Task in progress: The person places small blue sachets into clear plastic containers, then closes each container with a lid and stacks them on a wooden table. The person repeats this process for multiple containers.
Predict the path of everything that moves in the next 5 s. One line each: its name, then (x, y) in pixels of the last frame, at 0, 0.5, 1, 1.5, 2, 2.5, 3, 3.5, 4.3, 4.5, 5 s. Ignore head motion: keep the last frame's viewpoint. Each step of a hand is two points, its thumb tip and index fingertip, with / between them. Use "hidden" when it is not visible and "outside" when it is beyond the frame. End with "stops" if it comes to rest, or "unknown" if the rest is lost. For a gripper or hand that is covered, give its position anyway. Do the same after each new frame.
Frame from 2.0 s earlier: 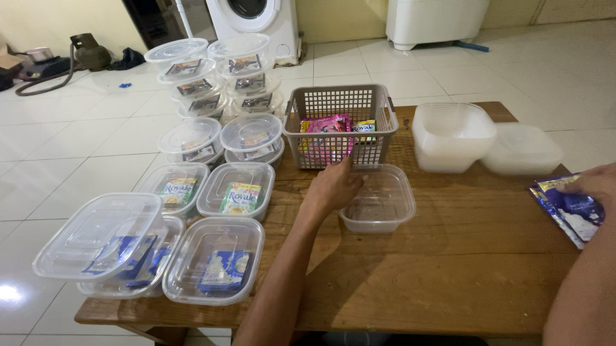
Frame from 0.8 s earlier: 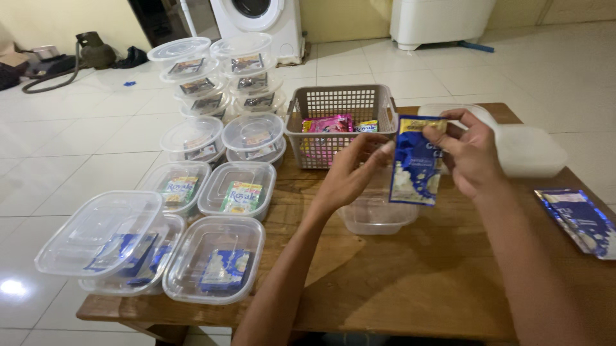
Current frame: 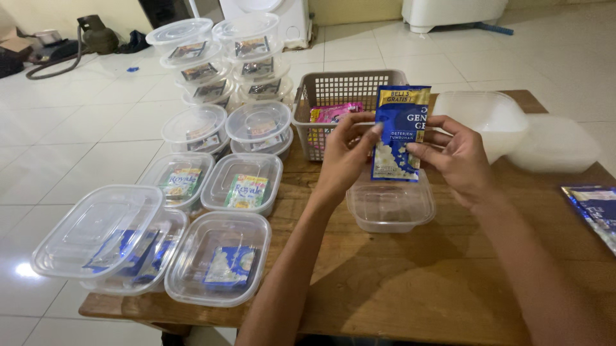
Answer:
blue detergent sachet: (400, 134) (402, 127) (407, 125) (401, 127) (400, 127) (399, 133) (397, 141) (399, 146) (394, 153) stops
left hand: (378, 129)/(376, 121) (391, 135)/(384, 119) (400, 145)/(389, 103) (395, 150)/(391, 111) (394, 145)/(394, 118) (391, 147)/(387, 125) (394, 142)/(387, 123) (394, 137)/(382, 116) (394, 133)/(397, 134) stops
right hand: (411, 147)/(412, 124) (414, 139)/(430, 106) (416, 140)/(421, 115) (407, 148)/(414, 113) (409, 142)/(415, 120) (409, 141)/(412, 128) (410, 139)/(414, 128) (412, 138)/(415, 127) (410, 137)/(410, 134) (412, 135)/(407, 131) (411, 133)/(407, 129)

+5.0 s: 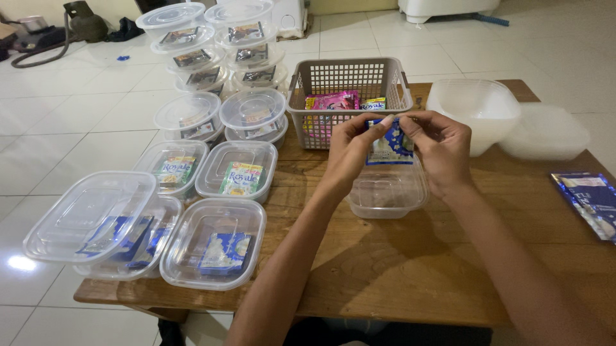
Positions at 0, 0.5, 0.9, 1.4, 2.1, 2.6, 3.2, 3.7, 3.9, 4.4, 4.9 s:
blue detergent sachet: (390, 142) (385, 139) (406, 124) (400, 116) (393, 117) (393, 120) (395, 147) (377, 126) (389, 121) (415, 139) (402, 134)
left hand: (388, 123)/(392, 124) (375, 114)/(379, 116) (373, 111)/(378, 108) (395, 121)/(395, 114) (385, 118)/(386, 121) (388, 121)/(384, 121) (395, 128)/(397, 127) (367, 116)/(364, 112) (384, 127)/(381, 117) (386, 125)/(388, 109) (396, 131)/(392, 115)
right hand: (404, 120)/(400, 116) (369, 158)/(386, 105) (405, 121)/(404, 108) (412, 118)/(403, 109) (412, 116)/(406, 112) (410, 120)/(408, 112) (403, 127)/(402, 118) (392, 139)/(391, 125) (403, 135)/(400, 116) (425, 121)/(428, 119) (425, 118)/(418, 109)

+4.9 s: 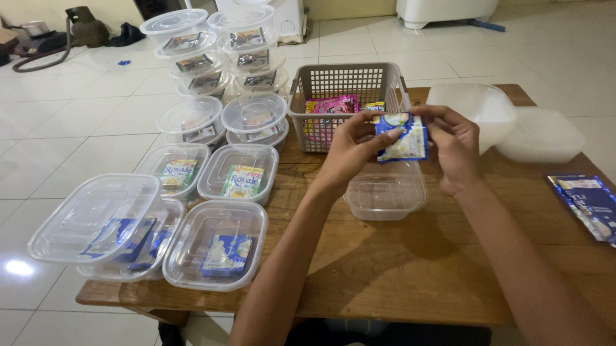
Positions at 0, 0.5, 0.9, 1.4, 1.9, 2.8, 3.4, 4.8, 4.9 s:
blue detergent sachet: (401, 137) (385, 161) (378, 181) (378, 188) (376, 193) (384, 197) (382, 196) (388, 198) (388, 198)
left hand: (396, 135)/(391, 118) (387, 153)/(384, 130) (376, 170)/(385, 156) (375, 177)/(380, 169) (370, 171)/(376, 163) (368, 185)/(374, 178) (359, 180)/(366, 170) (358, 170)/(371, 165) (358, 170)/(371, 165)
right hand: (424, 122)/(416, 113) (395, 150)/(393, 137) (392, 175)/(388, 149) (394, 179)/(389, 157) (388, 186)/(385, 173) (395, 183)/(393, 174) (378, 207)/(369, 188) (546, 121)/(579, 104) (531, 126)/(580, 103)

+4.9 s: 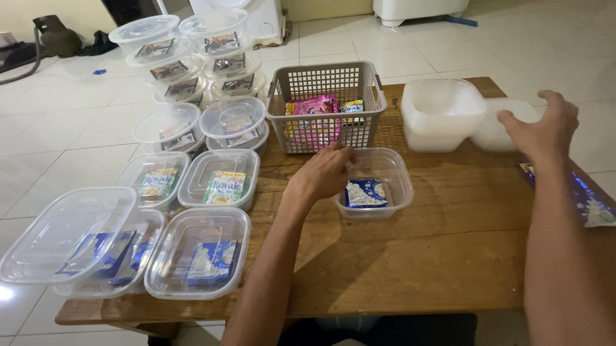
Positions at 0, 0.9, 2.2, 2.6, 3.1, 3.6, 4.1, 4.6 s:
clear plastic lid: (506, 119) (506, 122) (406, 78) (370, 101) (373, 83) (381, 96) (385, 98) (382, 107)
left hand: (339, 168)/(351, 163) (338, 171)/(351, 165) (355, 116)/(347, 101) (319, 100)/(319, 88) (328, 109)/(326, 99) (331, 104)/(331, 114) (325, 103)/(332, 98) (332, 116)/(335, 94)
right hand: (501, 119)/(544, 96) (477, 140)/(531, 123) (381, 134)/(445, 75) (366, 164)/(402, 90) (394, 132)/(413, 86) (413, 111)/(415, 91) (433, 98)/(428, 94) (434, 94)/(420, 102)

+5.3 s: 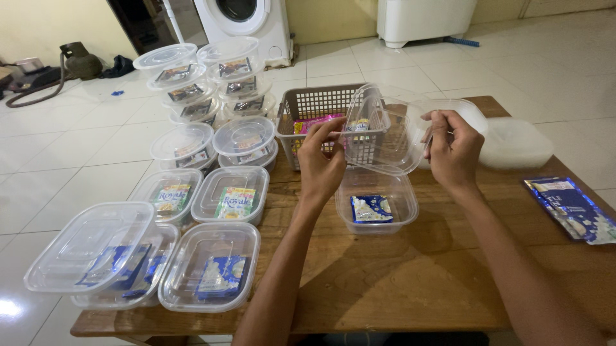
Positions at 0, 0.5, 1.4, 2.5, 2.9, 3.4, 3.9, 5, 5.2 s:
clear plastic lid: (385, 130) (385, 131) (387, 123) (383, 111) (396, 115) (384, 127) (383, 126) (409, 170) (388, 132)
left hand: (336, 146)/(345, 119) (361, 149)/(347, 118) (360, 135)/(381, 126) (335, 126)/(356, 119) (346, 140)/(348, 110) (343, 126)/(344, 119) (338, 121)/(342, 122) (391, 164)/(381, 134) (361, 137)/(353, 121)
right hand: (434, 112)/(423, 121) (432, 112)/(420, 120) (390, 137)/(411, 95) (402, 132)/(421, 95) (425, 118)/(441, 95) (434, 112)/(422, 110) (425, 113)/(417, 118) (401, 129)/(376, 143) (438, 107)/(391, 123)

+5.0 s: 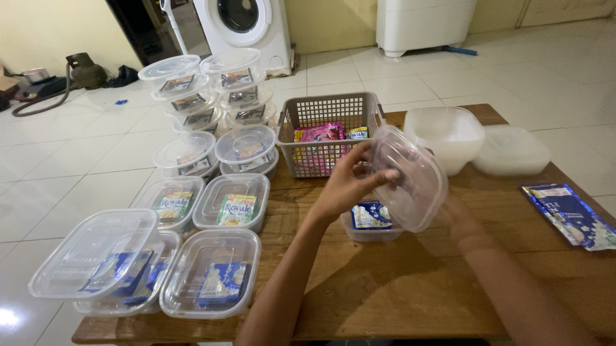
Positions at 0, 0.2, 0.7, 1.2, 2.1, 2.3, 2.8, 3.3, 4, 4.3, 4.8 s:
clear plastic lid: (408, 178) (386, 141) (378, 138) (377, 140) (377, 120) (376, 123) (376, 115) (371, 130) (378, 130) (387, 123) (387, 126)
left hand: (390, 172)/(380, 143) (361, 146)/(352, 130) (358, 142)/(349, 129) (358, 143)/(347, 129) (323, 134)/(333, 116) (332, 138)/(330, 120) (360, 149)/(360, 147) (335, 134)/(337, 129) (334, 133)/(335, 121) (330, 137)/(339, 122) (338, 133)/(345, 134)
right hand: (400, 138)/(375, 151) (434, 116)/(389, 132) (409, 132)/(395, 133) (408, 132)/(393, 132) (408, 143)/(400, 131) (406, 139)/(402, 137) (402, 139)/(399, 143) (375, 161)/(373, 159) (416, 129)/(419, 111) (441, 120)/(428, 114) (429, 120)/(422, 123)

